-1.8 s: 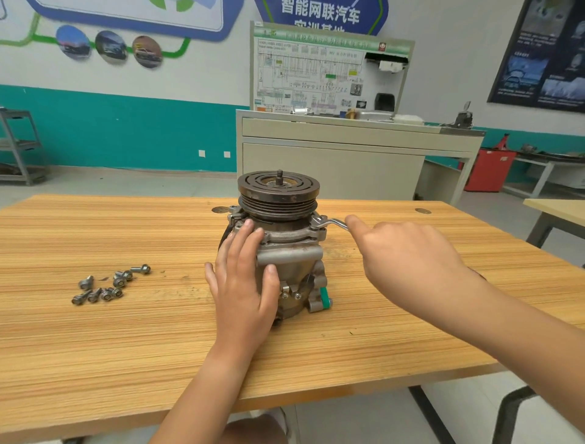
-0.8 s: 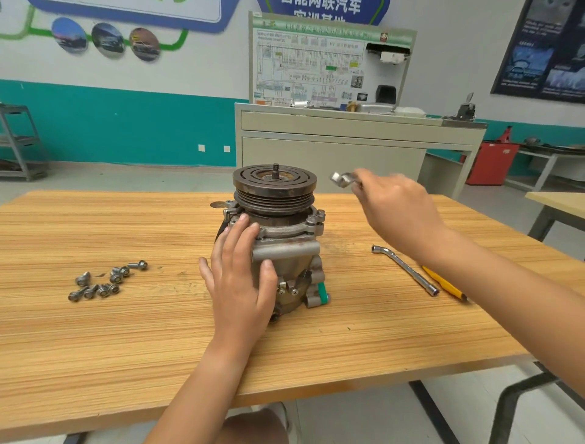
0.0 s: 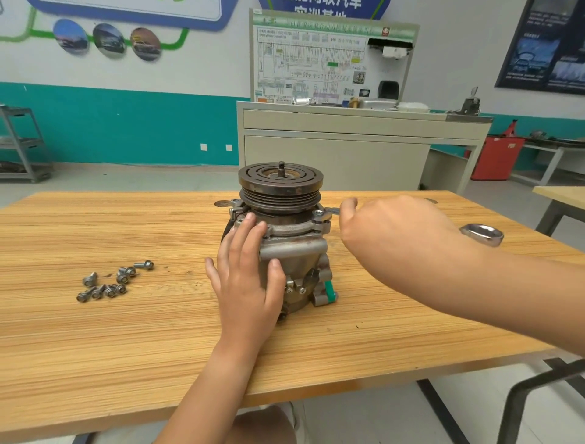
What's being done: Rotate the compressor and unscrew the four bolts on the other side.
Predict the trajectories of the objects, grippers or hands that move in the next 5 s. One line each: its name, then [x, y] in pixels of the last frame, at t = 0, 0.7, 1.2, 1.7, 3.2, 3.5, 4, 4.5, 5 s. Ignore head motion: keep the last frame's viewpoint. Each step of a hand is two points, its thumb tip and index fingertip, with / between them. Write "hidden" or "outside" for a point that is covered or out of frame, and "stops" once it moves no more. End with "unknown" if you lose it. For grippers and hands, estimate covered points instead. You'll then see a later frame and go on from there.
offset double ring wrench: [402, 222] [360, 181] [406, 233] [405, 225] [409, 220] [410, 219] [406, 205] [358, 186] [409, 229]
right hand: [375, 219]/[342, 194] [342, 174]/[339, 157] [389, 224]/[354, 177] [372, 219]/[345, 190] [384, 213]/[363, 200] [368, 216]/[352, 187] [387, 203]/[360, 193] [340, 179]/[336, 172] [385, 220]/[353, 171]

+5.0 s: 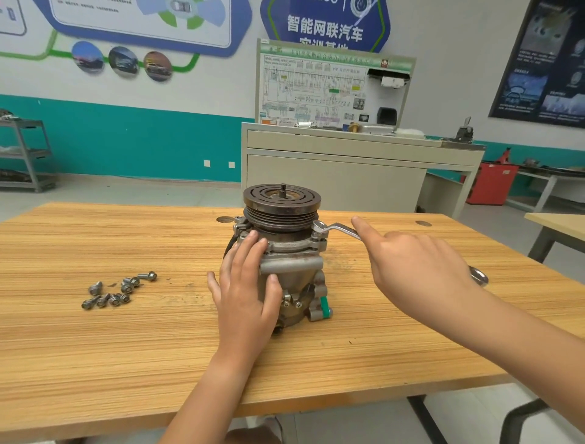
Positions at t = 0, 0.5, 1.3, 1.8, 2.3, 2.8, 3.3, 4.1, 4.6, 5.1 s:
offset double ring wrench: [398, 250] [386, 247] [353, 209] [395, 244] [397, 225] [358, 201] [396, 246] [346, 220] [388, 246] [394, 248]
right hand: [376, 240]/[348, 195] [365, 249]/[337, 225] [340, 204]/[331, 196] [376, 237]/[344, 205] [373, 224]/[337, 201] [342, 205]/[334, 180] [378, 240]/[338, 200] [332, 217]/[318, 208] [363, 237]/[340, 203] [363, 241]/[337, 210]

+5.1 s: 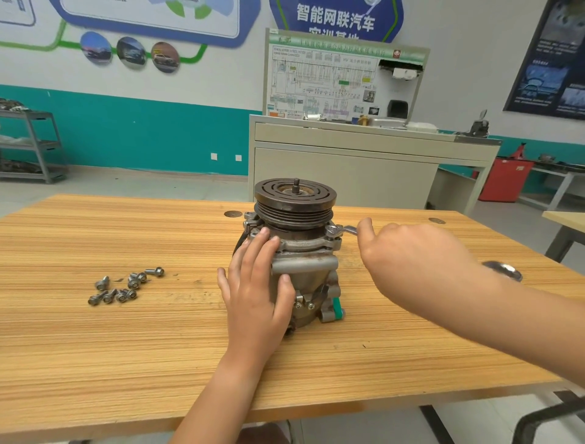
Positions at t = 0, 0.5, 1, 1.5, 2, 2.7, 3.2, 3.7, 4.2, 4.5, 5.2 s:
offset double ring wrench: [416, 249] [353, 207] [420, 230] [408, 247] [386, 205] [436, 257] [412, 238] [344, 209] [418, 248] [416, 250] [396, 209]
right hand: [383, 241]/[354, 206] [357, 210]/[341, 206] [403, 237]/[385, 208] [379, 243]/[341, 217] [379, 203]/[357, 201] [404, 247]/[370, 201] [377, 236]/[352, 224] [348, 211]/[327, 204] [401, 243]/[367, 203] [389, 241]/[355, 198] [383, 217]/[363, 212]

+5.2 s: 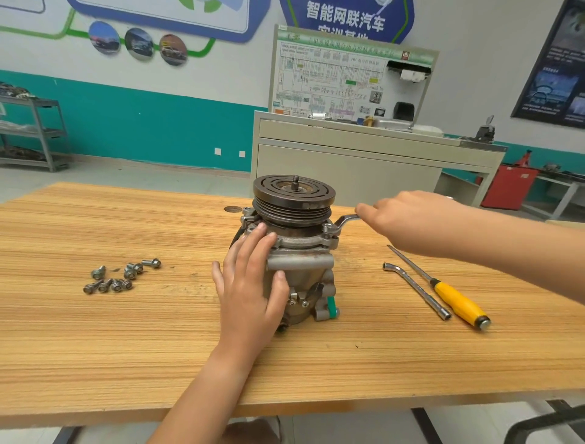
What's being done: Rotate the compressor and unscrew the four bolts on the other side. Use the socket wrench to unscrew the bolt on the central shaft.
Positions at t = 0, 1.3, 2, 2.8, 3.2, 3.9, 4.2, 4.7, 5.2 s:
offset double ring wrench: [395, 211] [404, 225] [407, 200] [391, 212] [393, 193] [366, 274] [363, 275] [355, 269] [355, 265]
steel flange bolt: [329, 230] [329, 229] [328, 229] [329, 229] [329, 229] [327, 234] [338, 209] [59, 288] [81, 288]
left hand: [279, 269]/[275, 231] [279, 270]/[274, 232] [280, 271]/[275, 230] [279, 271]/[276, 232] [280, 269]/[277, 230] [329, 229]/[334, 230] [349, 197]/[345, 200] [61, 295]/[63, 285] [70, 276]/[67, 271]
right hand: [381, 218]/[361, 213] [375, 226]/[341, 199] [385, 208]/[377, 176] [379, 212]/[362, 211] [376, 191]/[369, 184] [347, 242]/[336, 244] [344, 243]/[334, 245] [337, 237]/[335, 238] [337, 235]/[332, 223]

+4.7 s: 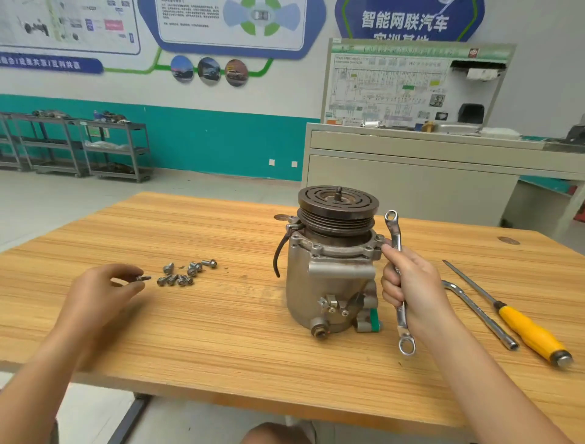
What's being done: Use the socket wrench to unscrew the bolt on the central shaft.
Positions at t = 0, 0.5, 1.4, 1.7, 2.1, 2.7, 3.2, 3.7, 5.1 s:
metal compressor with pulley: [334, 264] [334, 264] [315, 281] [299, 275] [301, 271] [315, 260] stops
offset double ring wrench: [399, 282] [370, 271] [373, 292] [346, 270] [332, 231] [377, 205] [470, 306] [511, 355] [511, 355]
L-shaped socket wrench: [481, 313] [481, 313] [481, 313] [481, 313] [481, 313] [481, 313] [481, 313] [472, 305] [308, 167]
steel flange bolt: [140, 278] [155, 280] [162, 276] [162, 276] [162, 276] [162, 276] [162, 276] [162, 276] hidden
left hand: [141, 284]/[143, 276] [148, 269]/[146, 265] [303, 289]/[259, 225] [276, 271]/[265, 226] [275, 271]/[267, 223] [299, 261]/[279, 215] [295, 255]/[264, 214] [286, 255]/[265, 222] [283, 234]/[262, 206]
right hand: [380, 248]/[378, 249] [380, 246]/[375, 234] [325, 302]/[314, 269] [318, 273]/[294, 268] [318, 250]/[307, 273] [341, 245]/[328, 258] [435, 290]/[438, 300] [478, 297]/[477, 299] [307, 163]/[313, 152]

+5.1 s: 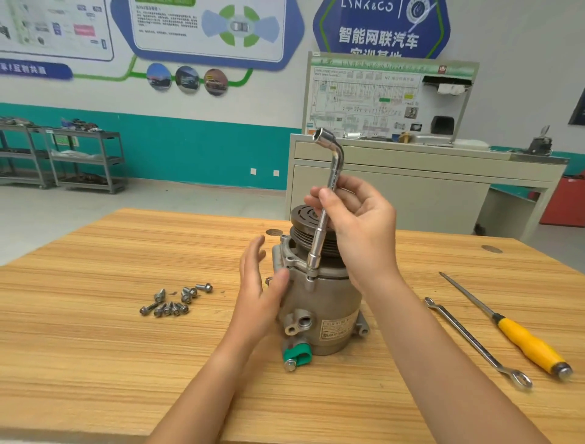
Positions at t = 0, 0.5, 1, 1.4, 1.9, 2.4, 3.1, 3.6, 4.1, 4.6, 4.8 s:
L-shaped socket wrench: [328, 197] [320, 204] [328, 206] [328, 202] [327, 202] [329, 204] [332, 202] [337, 204] [335, 205] [341, 207] [342, 207]
left hand: [293, 261]/[266, 228] [315, 149]/[334, 138] [343, 135]/[342, 148] [338, 134]/[355, 138] [335, 134]/[342, 141] [348, 137]/[360, 141] [334, 152]/[349, 166] [338, 172]/[356, 175] [334, 174]/[351, 172] [334, 195]/[353, 190] [347, 193]/[343, 193]
right hand: [319, 188]/[326, 177] [306, 190]/[300, 189] [314, 174]/[316, 165] [310, 182]/[306, 177] [304, 185]/[304, 194] [312, 185]/[306, 186] [309, 194]/[301, 188] [311, 191]/[301, 202] [313, 195]/[302, 196] [309, 205]/[302, 211] [301, 215]/[307, 211]

